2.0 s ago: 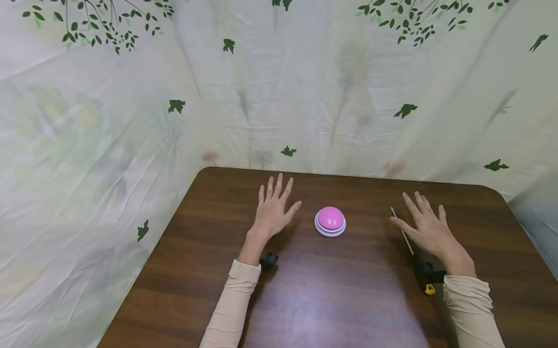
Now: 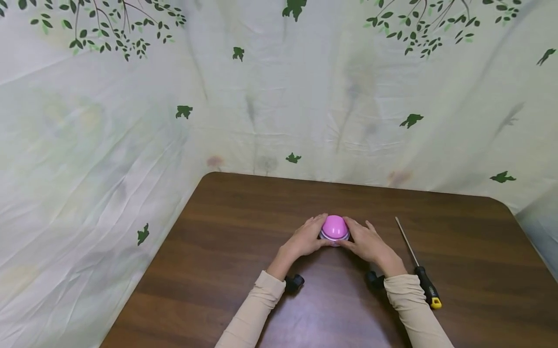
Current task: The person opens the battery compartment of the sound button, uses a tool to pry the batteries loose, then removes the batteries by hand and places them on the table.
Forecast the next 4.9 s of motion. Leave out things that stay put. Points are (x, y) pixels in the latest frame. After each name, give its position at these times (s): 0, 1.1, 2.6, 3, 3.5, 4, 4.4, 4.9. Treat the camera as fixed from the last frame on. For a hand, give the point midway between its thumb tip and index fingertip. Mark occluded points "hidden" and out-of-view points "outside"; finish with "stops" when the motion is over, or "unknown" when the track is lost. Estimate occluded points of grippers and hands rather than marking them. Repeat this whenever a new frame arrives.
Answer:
pink and white sound button: (335, 229) (331, 217) (337, 210) (336, 209) (342, 209) (345, 212) (341, 218) (341, 221)
left hand: (323, 228) (319, 216) (318, 195) (317, 196) (327, 206) (334, 213) (333, 221) (334, 222)
right hand: (332, 229) (329, 216) (343, 199) (340, 207) (337, 212) (342, 215) (340, 222) (340, 224)

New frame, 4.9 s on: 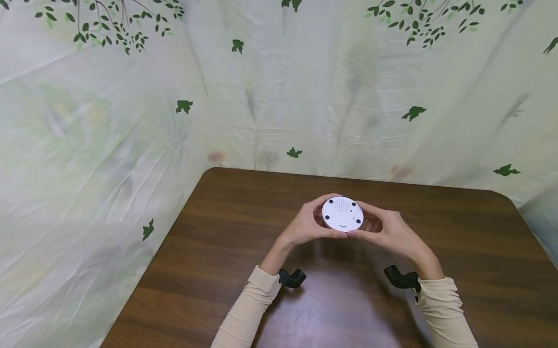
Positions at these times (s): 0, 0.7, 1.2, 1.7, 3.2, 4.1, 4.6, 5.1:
pink and white sound button: (343, 215) (341, 220) (339, 229) stops
white battery cover: (343, 220) (341, 226) (340, 235) (338, 236) (334, 231) (334, 235) stops
left hand: (335, 217) (337, 224) (335, 232) (332, 232) stops
right hand: (341, 218) (339, 224) (338, 231) (333, 232) (332, 230) (329, 237) stops

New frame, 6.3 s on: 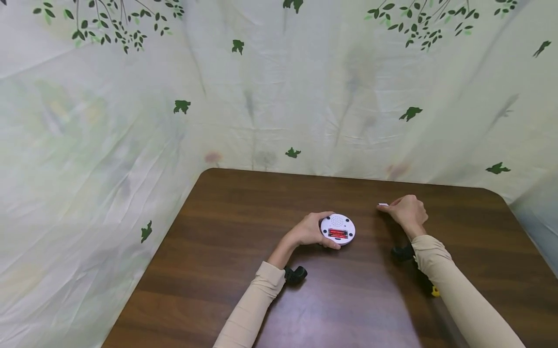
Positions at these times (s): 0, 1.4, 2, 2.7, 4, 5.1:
black and yellow screwdriver: (433, 288) (428, 247) (431, 224) (406, 226) (391, 214) (409, 239)
right hand: (375, 208) (432, 261) (441, 234) (416, 229) (397, 202) (422, 242)

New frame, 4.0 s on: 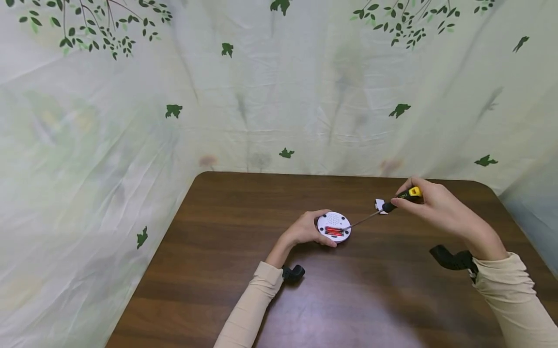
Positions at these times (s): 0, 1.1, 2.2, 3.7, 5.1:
black and yellow screwdriver: (383, 210) (402, 234) (385, 215) (398, 240) (441, 232)
right hand: (388, 198) (414, 236) (393, 204) (410, 243) (454, 242)

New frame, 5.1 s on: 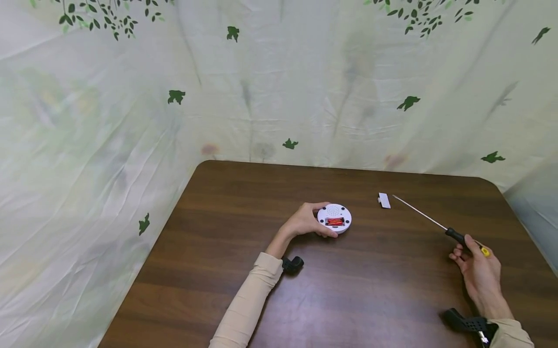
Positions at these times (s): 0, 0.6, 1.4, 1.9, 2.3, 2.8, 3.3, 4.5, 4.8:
black and yellow screwdriver: (445, 228) (428, 229) (413, 233) stops
red battery: (336, 220) (336, 220) (336, 220) (335, 220) (334, 222) (342, 214) (378, 206) (449, 210) (449, 209)
right hand: (457, 238) (431, 246) (415, 242) (341, 218) (334, 221) (340, 214) (376, 207) (443, 209) unknown

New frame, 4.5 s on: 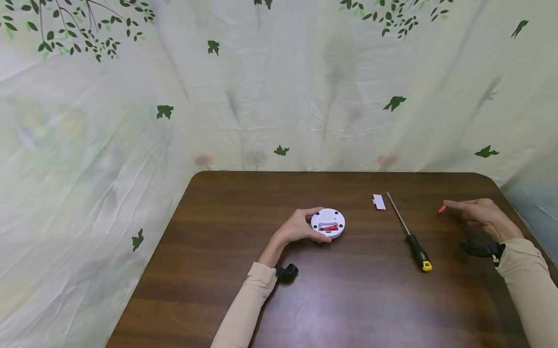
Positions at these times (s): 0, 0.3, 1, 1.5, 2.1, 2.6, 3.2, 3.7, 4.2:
red battery: (330, 229) (329, 229) (329, 228) (329, 227) (329, 227) (328, 228) (329, 225) (396, 197) hidden

